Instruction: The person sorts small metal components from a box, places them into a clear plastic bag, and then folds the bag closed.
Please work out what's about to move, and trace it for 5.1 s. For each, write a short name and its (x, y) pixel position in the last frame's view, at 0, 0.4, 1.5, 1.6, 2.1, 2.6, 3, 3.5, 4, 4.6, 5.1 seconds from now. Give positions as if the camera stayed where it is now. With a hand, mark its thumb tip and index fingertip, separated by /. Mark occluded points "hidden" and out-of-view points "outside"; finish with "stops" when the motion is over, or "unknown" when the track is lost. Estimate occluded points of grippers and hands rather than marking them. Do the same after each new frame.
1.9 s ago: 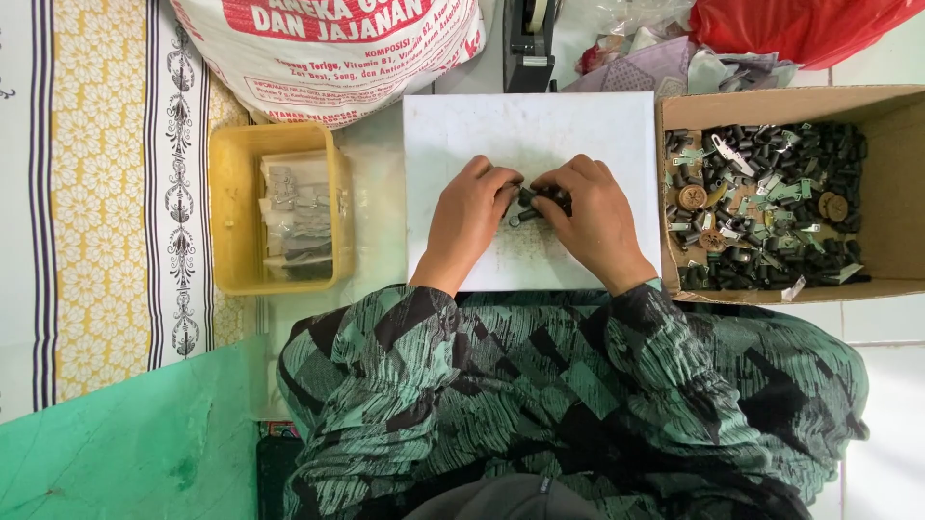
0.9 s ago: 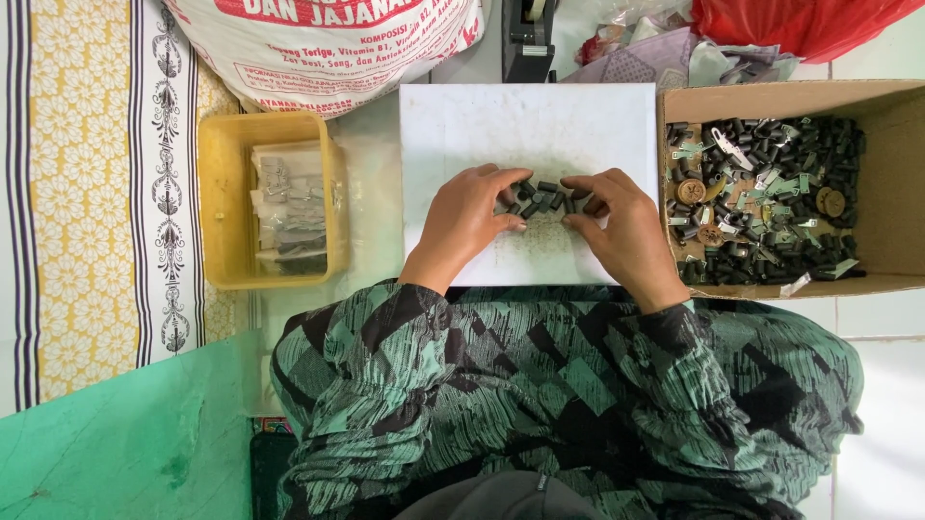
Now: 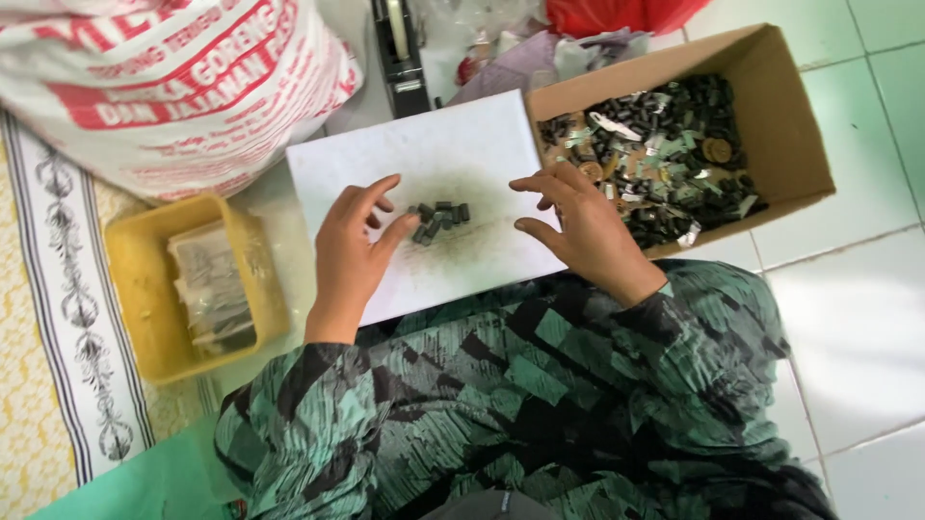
few small dark cylinders: hidden hidden hidden hidden hidden (630, 166) (611, 174) (618, 175) (637, 166) (617, 177) (617, 174)
left hand: (418, 219)/(398, 181) (578, 229)/(577, 200) (651, 174)/(643, 172) (649, 174)/(645, 172) (644, 176)/(646, 159) (631, 161)/(637, 154) (615, 162)/(615, 154) (624, 162)/(621, 161) (645, 171)/(638, 154) (614, 172)/(623, 161) (611, 163)/(618, 158)
right hand: (523, 224)/(520, 185) (711, 155)/(714, 145) (664, 183)/(669, 180) (669, 190)/(668, 182) (658, 192)/(643, 174) (643, 193)/(649, 193) (697, 155)/(689, 146) (667, 168)/(665, 157) (649, 175)/(654, 166) (699, 182)/(689, 163) (673, 168)/(678, 158)

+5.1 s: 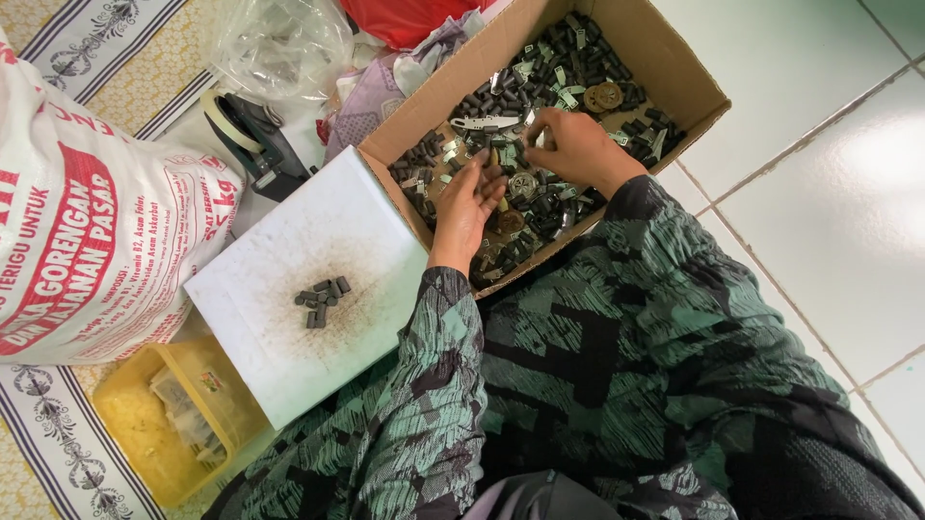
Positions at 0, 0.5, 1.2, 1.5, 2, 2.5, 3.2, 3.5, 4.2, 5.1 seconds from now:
pile of small dark cylinders: (321, 299) (321, 299) (321, 299) (321, 299) (321, 299) (321, 299) (321, 299) (321, 299) (300, 307) (296, 307)
few small dark cylinders: (488, 172) (490, 171) (488, 178) (489, 177) (488, 180) (484, 184) (314, 336) (273, 324) hidden hidden
left hand: (473, 167)/(485, 154) (484, 174)/(487, 154) (484, 170)/(484, 154) (487, 168)/(487, 153) (486, 166)/(488, 151) (480, 166)/(487, 153) (327, 336)/(336, 301) (275, 332)/(268, 304) (270, 334)/(258, 305) (273, 337)/(257, 308)
right hand: (527, 152)/(534, 135) (568, 139)/(568, 128) (572, 152)/(582, 167) (554, 124)/(560, 132) (549, 121)/(551, 123) (580, 143)/(568, 155) (503, 170)/(515, 152) (357, 310)/(357, 292) (274, 316)/(261, 313) (274, 301)/(254, 311)

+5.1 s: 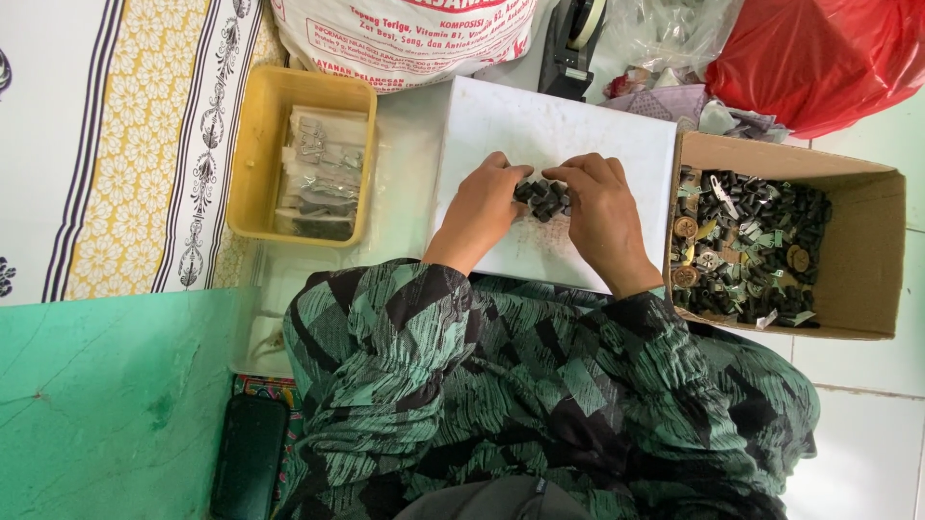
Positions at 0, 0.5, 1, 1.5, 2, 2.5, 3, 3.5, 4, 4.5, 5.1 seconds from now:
left hand: (517, 203)/(525, 171) (520, 186)/(526, 181) (524, 188)/(530, 177) (526, 181)/(539, 163) (631, 223)/(624, 216) (742, 282)/(757, 280) (707, 266)/(727, 256) (705, 278)/(716, 278) (683, 259)/(699, 256) stops
right hand: (575, 185)/(552, 175) (590, 196)/(572, 179) (598, 199)/(581, 180) (616, 200)/(601, 179) (870, 256)/(879, 231) (706, 301)/(717, 275) (727, 269)/(756, 243) (738, 269)/(736, 251) (732, 267)/(732, 252) (739, 251)/(735, 245) (732, 261)/(732, 252)

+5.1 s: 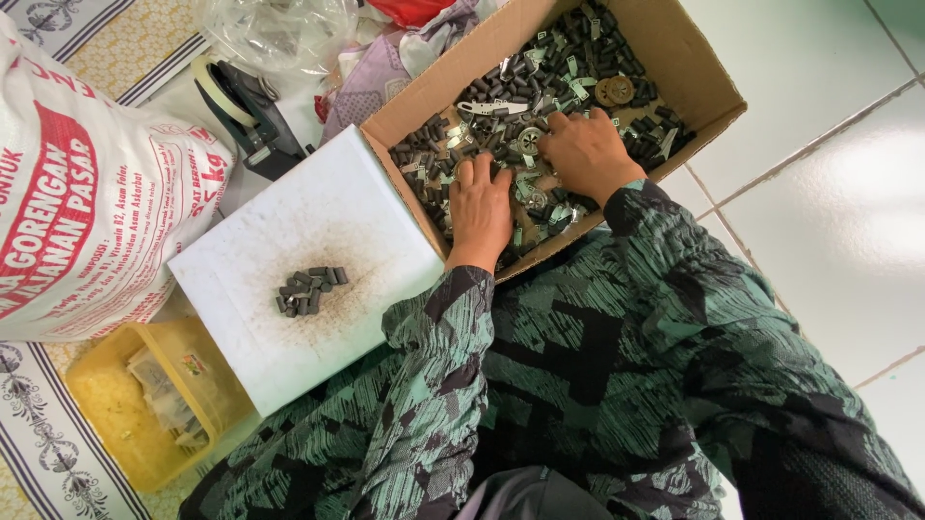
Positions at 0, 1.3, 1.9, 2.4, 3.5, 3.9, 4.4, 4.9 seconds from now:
handful of small dark cylinders: hidden hidden hidden hidden (514, 155) (512, 167) (500, 170) (498, 153)
left hand: (497, 200)/(504, 183) (509, 208)/(515, 180) (528, 222)/(549, 200) (536, 225)/(540, 210) (513, 163)/(518, 135) (522, 173)/(524, 151) (515, 162)/(517, 153) (489, 150)/(496, 136)
right hand: (552, 158)/(547, 149) (580, 126)/(569, 124) (567, 158)/(594, 149) (568, 110)/(565, 114) (534, 149)/(524, 151) (527, 164)/(521, 167) (562, 188)/(564, 179) (554, 197)/(564, 187)

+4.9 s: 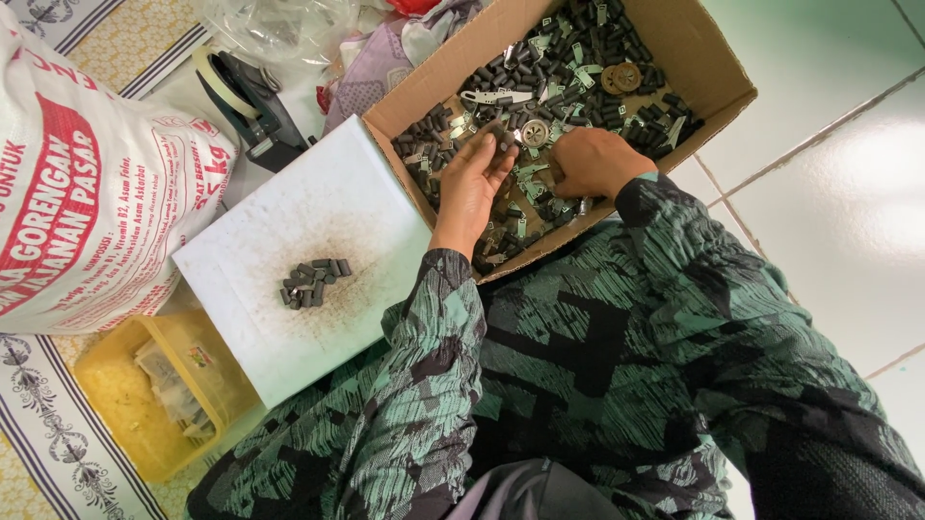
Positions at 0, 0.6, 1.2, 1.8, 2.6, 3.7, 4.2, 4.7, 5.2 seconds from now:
left hand: (491, 139)/(498, 124) (500, 150)/(503, 130) (479, 141)/(494, 126) (478, 139)/(490, 124) (482, 133)/(493, 122) (484, 134)/(496, 122) (485, 135)/(497, 122) (492, 133)/(508, 123) (493, 136)/(512, 138)
right hand: (557, 187)/(567, 176) (550, 110)/(535, 120) (556, 141)/(566, 138) (555, 148)/(587, 167) (542, 161)/(529, 145) (562, 156)/(591, 155) (558, 127)/(563, 130) (562, 98)/(542, 103) (535, 140)/(508, 131)

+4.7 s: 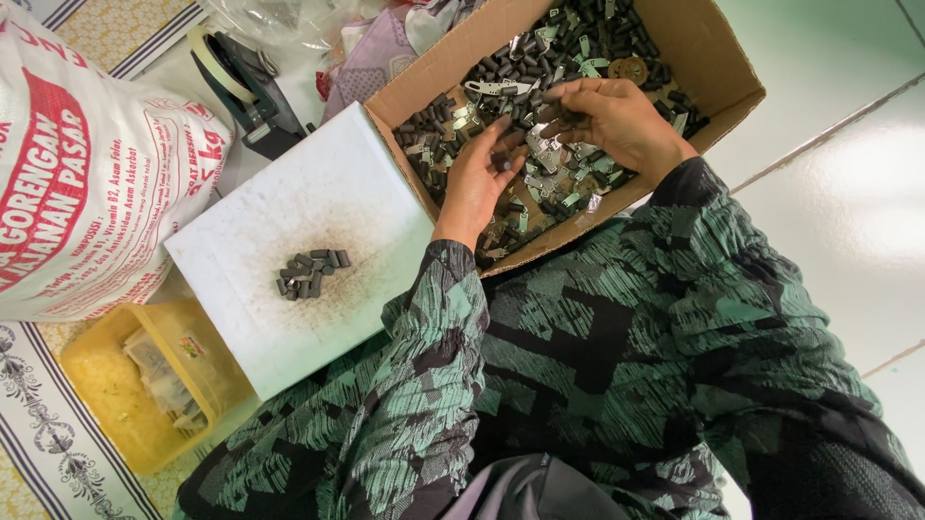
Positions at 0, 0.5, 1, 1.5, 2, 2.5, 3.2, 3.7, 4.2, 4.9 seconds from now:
handful of small dark cylinders: (504, 149) (513, 151) (518, 153) (518, 151) (509, 140) (503, 153) (503, 147) (494, 154) stops
left hand: (494, 129)/(510, 120) (494, 133)/(513, 136) (503, 134)/(522, 133) (498, 132)/(524, 129) (509, 141)/(513, 123) (486, 126)/(514, 120) (488, 128)/(509, 124) (481, 128)/(499, 123) (467, 127)/(488, 121) (466, 127)/(493, 120)
right hand: (566, 96)/(545, 101) (538, 139)/(511, 128) (527, 133)/(514, 128) (523, 134)/(506, 128) (577, 150)/(569, 149) (586, 147)/(595, 154) (529, 139)/(528, 121) (556, 135)/(538, 132) (564, 134)/(522, 121) (553, 135)/(552, 111)

